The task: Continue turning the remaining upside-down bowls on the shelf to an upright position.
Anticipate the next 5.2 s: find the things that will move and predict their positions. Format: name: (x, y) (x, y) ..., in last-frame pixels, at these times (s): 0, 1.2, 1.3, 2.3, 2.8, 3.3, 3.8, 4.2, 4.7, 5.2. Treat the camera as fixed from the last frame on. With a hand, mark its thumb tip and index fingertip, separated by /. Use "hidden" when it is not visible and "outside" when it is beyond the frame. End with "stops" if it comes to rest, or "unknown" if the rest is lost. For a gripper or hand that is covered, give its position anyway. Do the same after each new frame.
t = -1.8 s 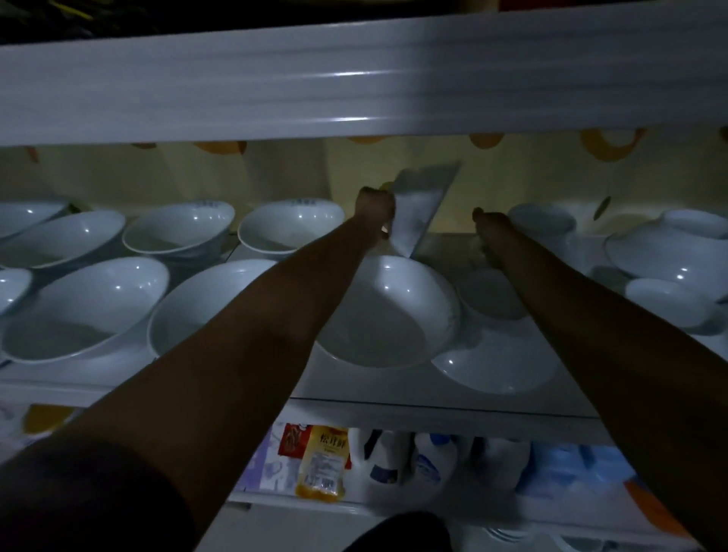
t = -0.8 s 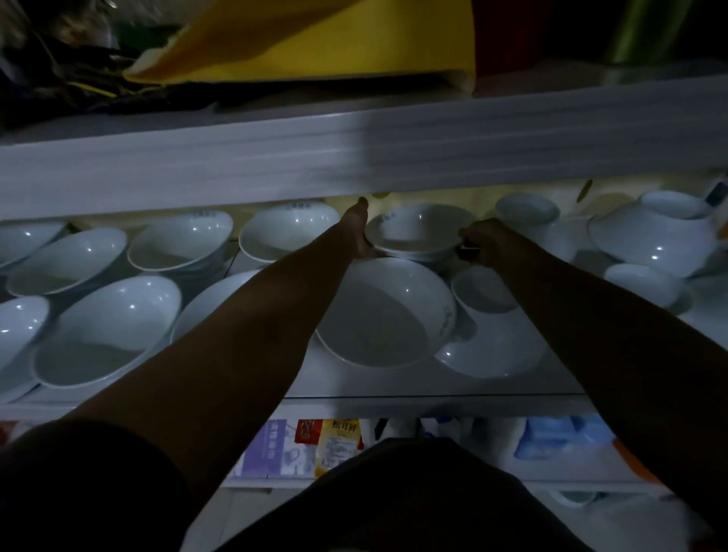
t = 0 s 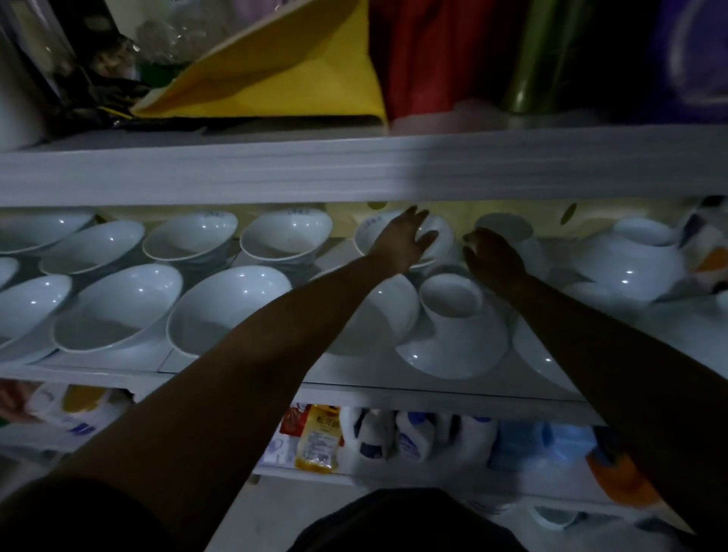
white ceramic bowl: (452, 326) (489, 313) (489, 309) (498, 325) (479, 326) stops
white ceramic bowl: (574, 332) (574, 332) (574, 332) (574, 332) (574, 332) (604, 335) (618, 358) (700, 355) (656, 331) (658, 318)
left hand: (432, 233)/(422, 214) (459, 286)/(467, 286) (456, 292)/(467, 285) (465, 300)/(432, 321) (566, 326)/(561, 284) (610, 332)/(606, 312) (629, 346)/(623, 334) (680, 315)/(696, 316) (581, 265)/(605, 289) (622, 261)/(596, 278)
right hand: (465, 247)/(468, 244) (562, 263)/(525, 275) (551, 267)/(511, 281) (560, 293)/(547, 305) (646, 325)/(628, 314) (638, 358)/(630, 324) (662, 343)/(635, 329) outside/(696, 302) outside/(692, 311) (721, 310)/(693, 313)

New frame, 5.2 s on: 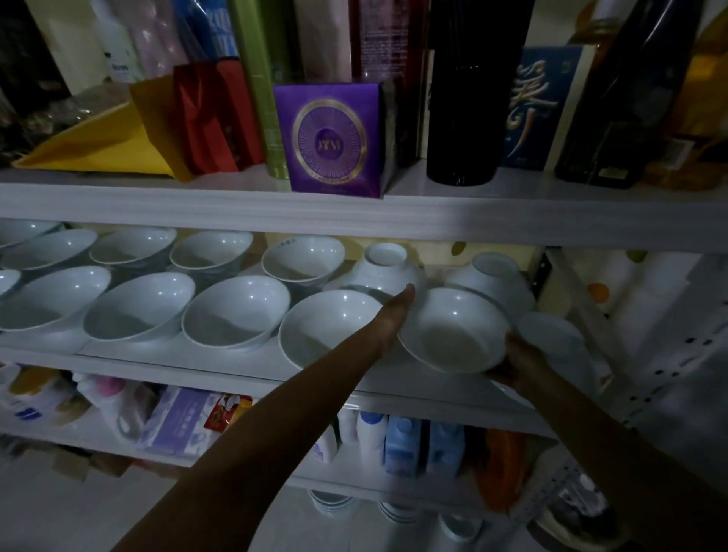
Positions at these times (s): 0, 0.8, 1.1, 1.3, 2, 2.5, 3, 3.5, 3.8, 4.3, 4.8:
white ceramic bowl: (454, 330) (446, 327) (446, 327) (446, 327) (451, 321) (451, 314) (443, 301) stops
white ceramic bowl: (555, 355) (555, 355) (535, 358) (538, 351) (544, 341) (534, 349) (531, 367) (522, 380) (523, 390) (534, 386) (565, 346)
left hand: (414, 283)/(416, 297) (534, 371)/(543, 335) (502, 360)/(520, 321) (498, 361)/(508, 314) (479, 363)/(496, 327) (483, 370)/(505, 336) (491, 405)/(501, 399) (481, 429)/(505, 380) (487, 430)/(509, 369) (497, 376)/(498, 333) (505, 308)/(510, 314)
right hand: (499, 327)/(493, 330) (549, 366)/(551, 353) (543, 364)/(545, 367) (545, 339)/(546, 341) (546, 322)/(553, 318) (520, 317)/(535, 313) (516, 336)/(523, 361) (505, 445)/(516, 374) (514, 446)/(519, 384) (536, 403)/(546, 344) (612, 360)/(596, 345)

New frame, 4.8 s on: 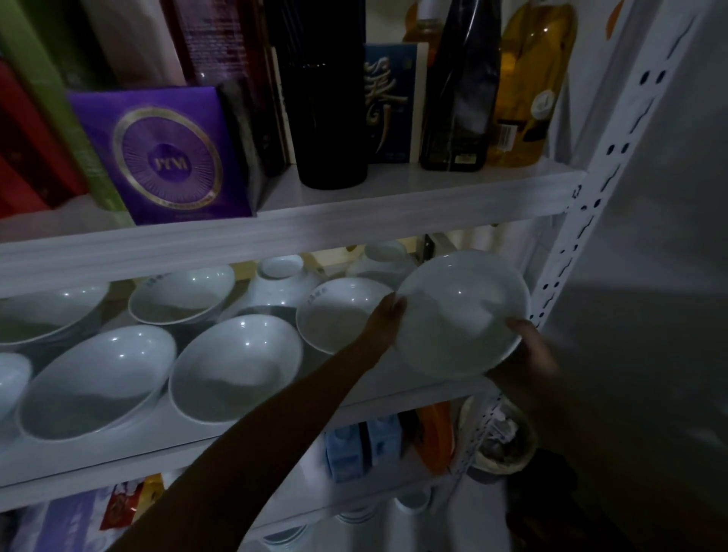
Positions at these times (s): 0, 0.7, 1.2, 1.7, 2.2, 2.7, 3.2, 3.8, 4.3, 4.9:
white ceramic bowl: (341, 314) (341, 314) (341, 314) (335, 300) (334, 301) (341, 306) stops
white ceramic bowl: (462, 315) (440, 316) (436, 318) (440, 324) (438, 324) (429, 333) stops
white ceramic bowl: (280, 285) (280, 285) (280, 285) (280, 285) (280, 285) (280, 285) (281, 279) (273, 270) (265, 255) (266, 264)
left hand: (407, 295)/(412, 299) (394, 292)/(405, 294) (385, 307)/(382, 305) (358, 333)/(367, 309) (349, 317)/(348, 298) (283, 300)/(275, 275) (280, 282)/(282, 274) (257, 264)/(258, 261) (245, 270)/(249, 267) (259, 286)/(261, 278)
right hand: (499, 318)/(485, 309) (473, 321)/(449, 319) (465, 334)/(467, 335) (476, 332)/(477, 333) (428, 300)/(454, 318) (304, 311)/(308, 276) (302, 283)/(307, 271) (320, 259)/(320, 253) (284, 250)/(303, 252) (288, 268)/(286, 260)

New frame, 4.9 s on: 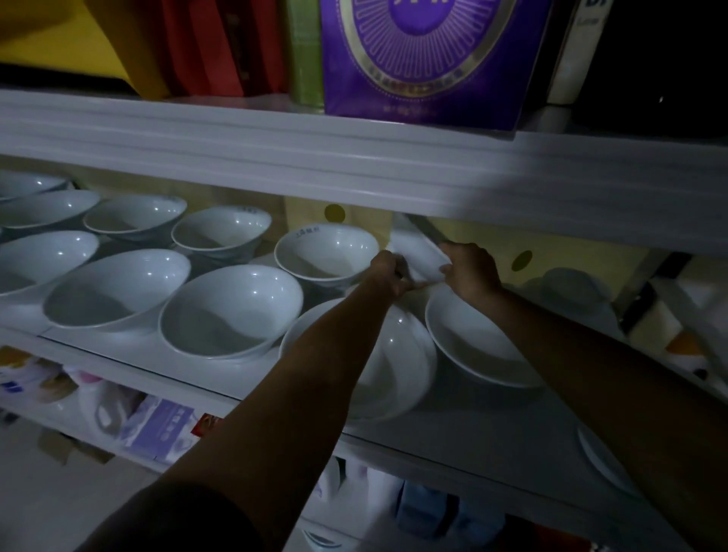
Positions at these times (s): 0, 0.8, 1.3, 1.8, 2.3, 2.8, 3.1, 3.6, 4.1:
white ceramic bowl: (572, 299) (572, 299) (569, 297) (566, 282) (570, 274) (575, 280) (561, 278) (561, 278) hidden
left hand: (402, 273)/(409, 265) (430, 248)/(421, 249) (518, 279)/(510, 260) (535, 272)/(500, 254) (537, 263)/(540, 251) (567, 290)/(538, 296) (511, 289)/(501, 256) (280, 278)/(278, 236) (69, 272)/(62, 230)
right hand: (443, 264)/(444, 254) (489, 277)/(492, 260) (567, 308)/(568, 289) (574, 276)/(587, 269) (569, 276)/(566, 279) (599, 278)/(597, 282) (552, 279)/(569, 262) (328, 270)/(354, 244) (112, 257)/(152, 229)

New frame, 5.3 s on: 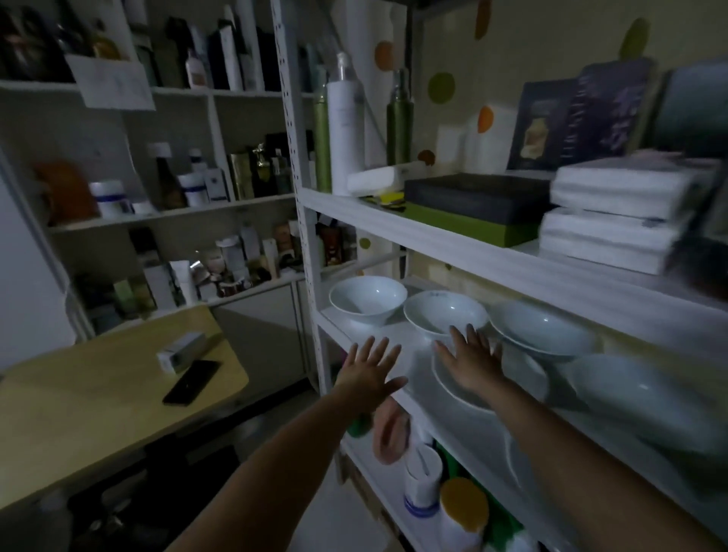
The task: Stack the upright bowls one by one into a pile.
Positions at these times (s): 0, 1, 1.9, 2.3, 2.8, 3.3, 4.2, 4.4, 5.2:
white ceramic bowl: (445, 314) (436, 309) (413, 268) (366, 289) (374, 293) stops
white ceramic bowl: (543, 330) (543, 330) (543, 330) (543, 330) (543, 330) (543, 330) (528, 326) (526, 326) (503, 372)
white ceramic bowl: (500, 376) (500, 376) (500, 376) (500, 376) (500, 376) (500, 376) (500, 376) (500, 376) (479, 391)
left hand: (405, 375)/(398, 340) (343, 291)/(344, 295) (342, 277)/(348, 294) (336, 263)/(350, 293) (355, 273)/(350, 280) (449, 303)/(448, 301) (493, 314)/(491, 318) (489, 299)/(480, 307) (449, 334)/(453, 337)
right hand: (435, 340)/(449, 324) (427, 319)/(418, 327) (413, 287)/(427, 282) (384, 291)/(397, 296) (421, 292)/(435, 312) (532, 343)/(550, 360) unknown

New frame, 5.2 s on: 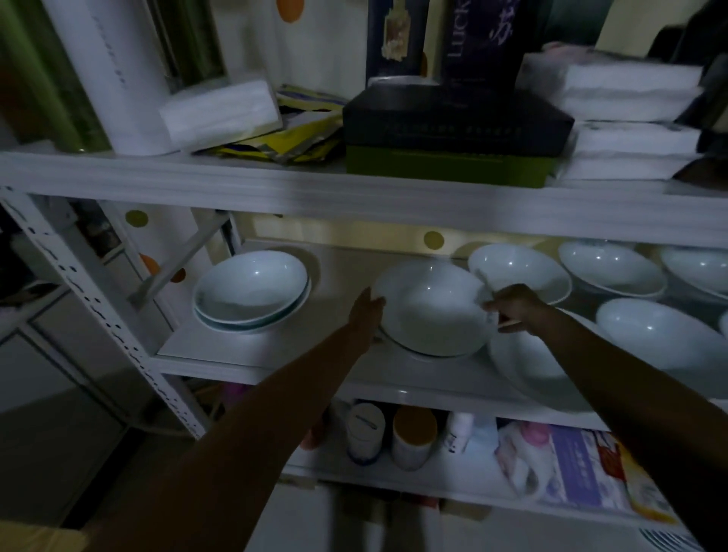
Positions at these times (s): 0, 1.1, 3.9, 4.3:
white ceramic bowl: (435, 305) (245, 264) (390, 289) (390, 289)
white ceramic bowl: (435, 337) (247, 292) (401, 316) (401, 316)
white ceramic bowl: (520, 273) (520, 273) (502, 261) (522, 266)
left hand: (385, 298)/(380, 297) (177, 258)/(187, 285) (490, 264)/(498, 275) (526, 274)/(520, 290)
right hand: (479, 307)/(487, 308) (281, 263)/(293, 265) (567, 262)/(575, 266) (600, 284)/(597, 291)

